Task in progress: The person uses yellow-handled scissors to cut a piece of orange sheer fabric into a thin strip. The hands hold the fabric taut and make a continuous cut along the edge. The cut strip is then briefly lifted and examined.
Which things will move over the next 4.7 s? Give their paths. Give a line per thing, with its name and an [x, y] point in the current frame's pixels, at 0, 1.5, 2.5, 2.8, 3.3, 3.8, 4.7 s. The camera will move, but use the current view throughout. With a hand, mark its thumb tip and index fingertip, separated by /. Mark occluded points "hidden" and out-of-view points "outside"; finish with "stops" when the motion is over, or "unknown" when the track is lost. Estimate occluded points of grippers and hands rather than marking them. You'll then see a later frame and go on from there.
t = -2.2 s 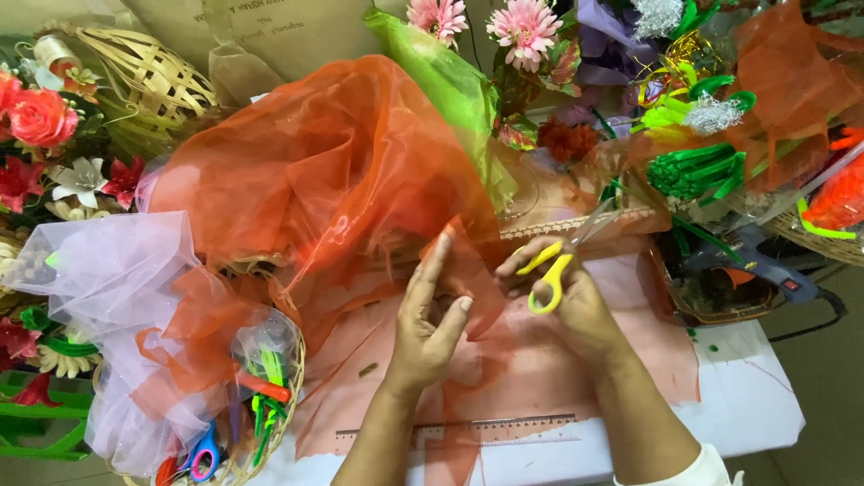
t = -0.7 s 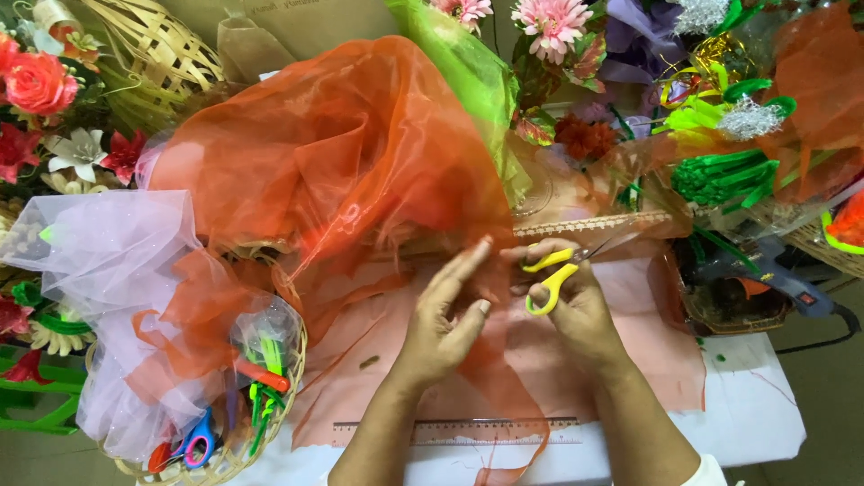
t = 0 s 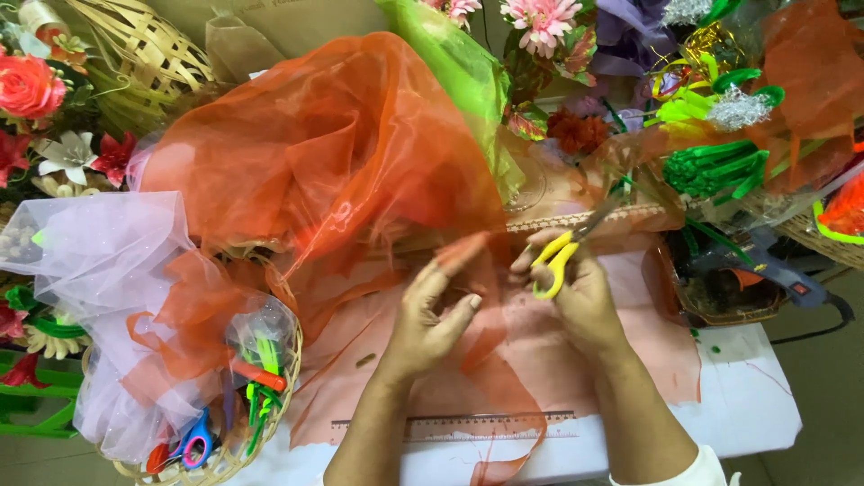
yellow-handled scissors: [566, 251] [481, 315] [485, 310] [481, 311] stops
left hand: [476, 293]/[478, 237] [444, 286]/[418, 229] [445, 290]/[418, 224] [444, 288]/[416, 223] [445, 286]/[414, 223] stops
right hand: [532, 267]/[534, 238] [467, 366]/[472, 330] [471, 345]/[473, 328] [470, 350]/[484, 331] [468, 346]/[478, 326] stops

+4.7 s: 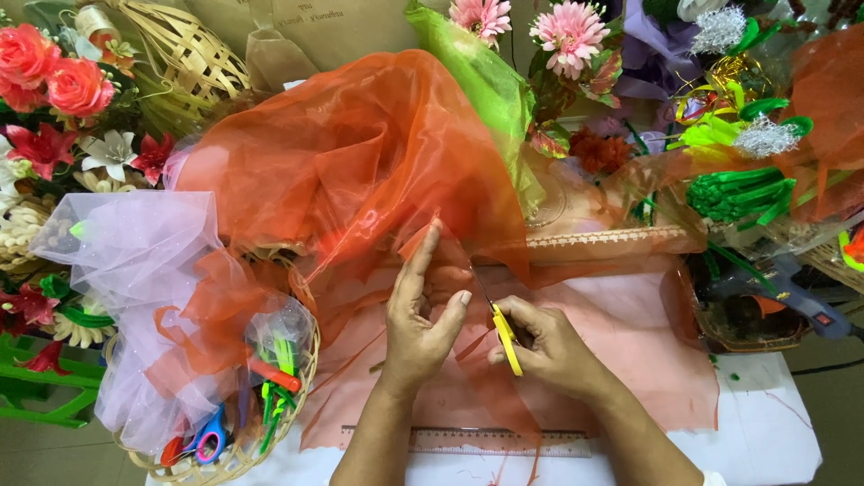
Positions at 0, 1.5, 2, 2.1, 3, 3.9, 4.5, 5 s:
yellow-handled scissors: [497, 317] [508, 337] [501, 348] [500, 351] [542, 298] [551, 277] [500, 329] [498, 324]
left hand: [462, 296]/[434, 230] [481, 316]/[509, 285] [501, 331]/[511, 326] [498, 332]/[510, 332] [460, 280]/[473, 257] [488, 305]/[469, 240] [461, 295]/[418, 228] [465, 297]/[417, 229]
right hand: [484, 356]/[498, 335] [507, 378]/[487, 352] [499, 391]/[513, 365] [502, 401]/[507, 378] [509, 306]/[533, 276] [517, 308]/[518, 267] [495, 368]/[483, 340] [482, 363]/[491, 338]

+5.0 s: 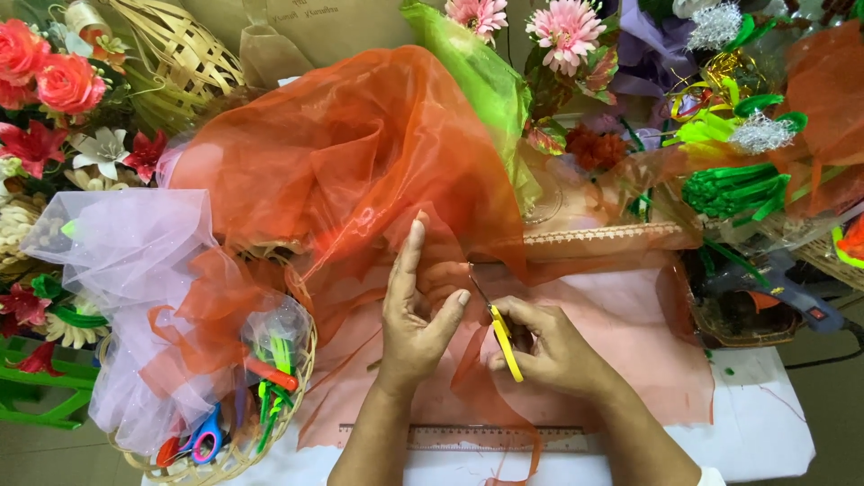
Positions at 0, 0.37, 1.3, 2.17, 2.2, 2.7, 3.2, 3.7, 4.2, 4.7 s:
left hand: [464, 294]/[415, 226] [462, 293]/[415, 226] [462, 290]/[412, 224] [466, 291]/[420, 224] [467, 292]/[421, 224] [469, 292]/[425, 225] [480, 299]/[438, 229] [480, 299]/[437, 228] [491, 302]/[454, 231] [465, 288]/[445, 237]
right hand: [481, 360]/[489, 335] [480, 359]/[493, 334] [477, 357]/[481, 321] [481, 346]/[484, 320] [482, 348]/[485, 321] [480, 347]/[482, 320] [482, 345]/[483, 317] [483, 338]/[484, 315] [486, 337]/[487, 312] [483, 346]/[483, 318]

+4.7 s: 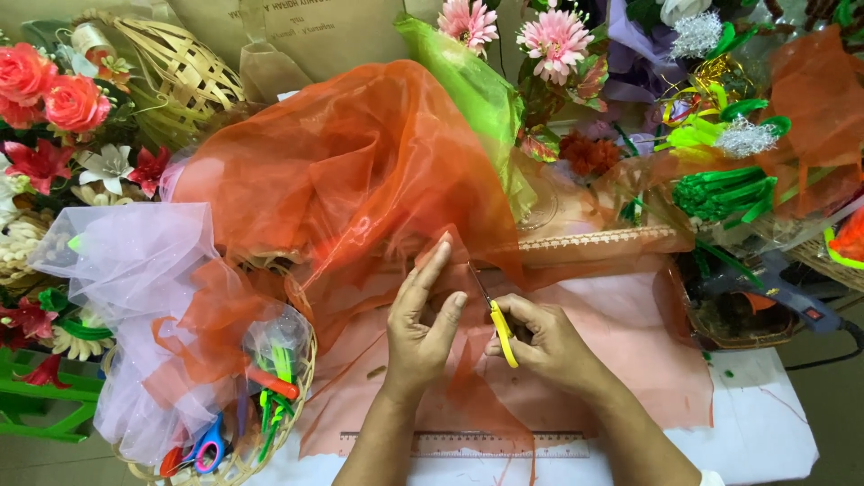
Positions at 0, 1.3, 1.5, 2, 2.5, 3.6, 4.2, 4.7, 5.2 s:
yellow-handled scissors: [495, 313] [501, 313] [500, 311] [503, 312] [501, 308] [523, 303] [527, 301] [538, 300] [526, 310]
left hand: [460, 293]/[439, 244] [477, 304]/[456, 248] [474, 301]/[452, 245] [481, 304]/[464, 248] [485, 307]/[474, 253] [479, 306]/[463, 247] [468, 298]/[399, 229] [400, 276]/[330, 229] [367, 263]/[310, 229]
right hand: [480, 351]/[479, 323] [485, 348]/[488, 320] [493, 339]/[491, 325] [486, 345]/[489, 316] [488, 337]/[485, 311] [507, 333]/[500, 309] [494, 331]/[500, 299] [502, 331]/[511, 293] [505, 349]/[499, 306]

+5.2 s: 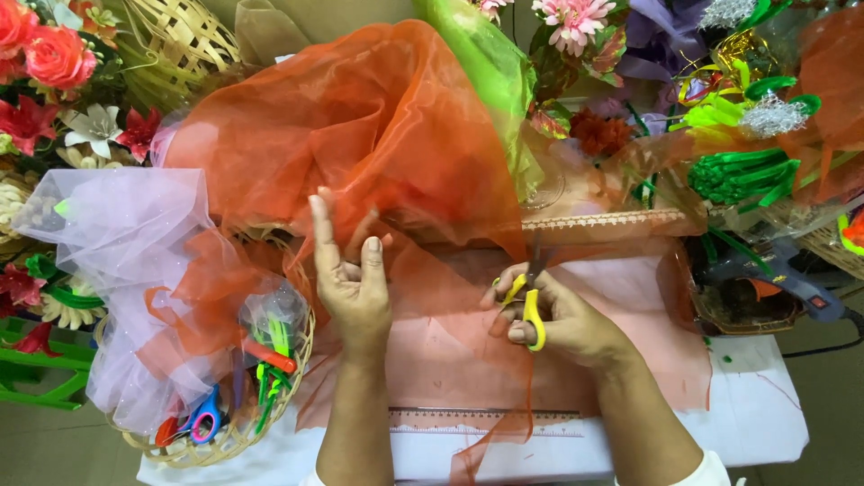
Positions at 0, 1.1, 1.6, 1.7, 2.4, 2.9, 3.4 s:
yellow-handled scissors: [531, 292] [583, 253] [565, 238] [572, 223] [621, 114] [646, 172] [595, 311]
orange sheer fabric strip: [513, 378] [533, 356] [522, 350] [520, 350] [524, 282] [511, 278] [436, 361]
left hand: [369, 239]/[310, 201] [452, 278]/[447, 239] [536, 343]/[550, 333] [533, 360]/[552, 344] [503, 408]/[516, 374] [464, 384]/[416, 311] [437, 389]/[448, 375]
right hand: [508, 331]/[503, 286] [545, 277]/[562, 247] [528, 255]/[556, 224] [538, 237]/[565, 205] [562, 132]/[613, 98] [559, 204]/[617, 155] [521, 339]/[553, 286]

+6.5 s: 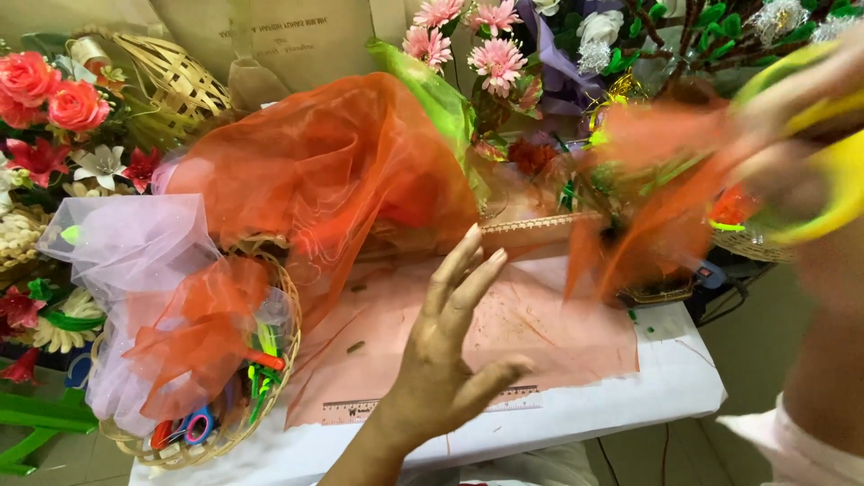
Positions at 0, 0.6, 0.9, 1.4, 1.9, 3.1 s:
yellow-handled scissors: [817, 149] [511, 177] [536, 141] [493, 174] [480, 264] [572, 253]
orange sheer fabric scrap: [648, 189] [452, 252] [456, 240] [432, 265] [427, 277] [427, 277]
left hand: [532, 364]/[497, 260] [468, 293]/[469, 248] [460, 312]/[475, 294] [427, 254]/[449, 241] [366, 222]/[384, 202] [429, 344]/[452, 343]
right hand: [689, 176]/[759, 114] [466, 216]/[485, 181] [478, 174]/[504, 146] [452, 190]/[466, 172] [455, 291]/[460, 261] [554, 289]/[552, 257]

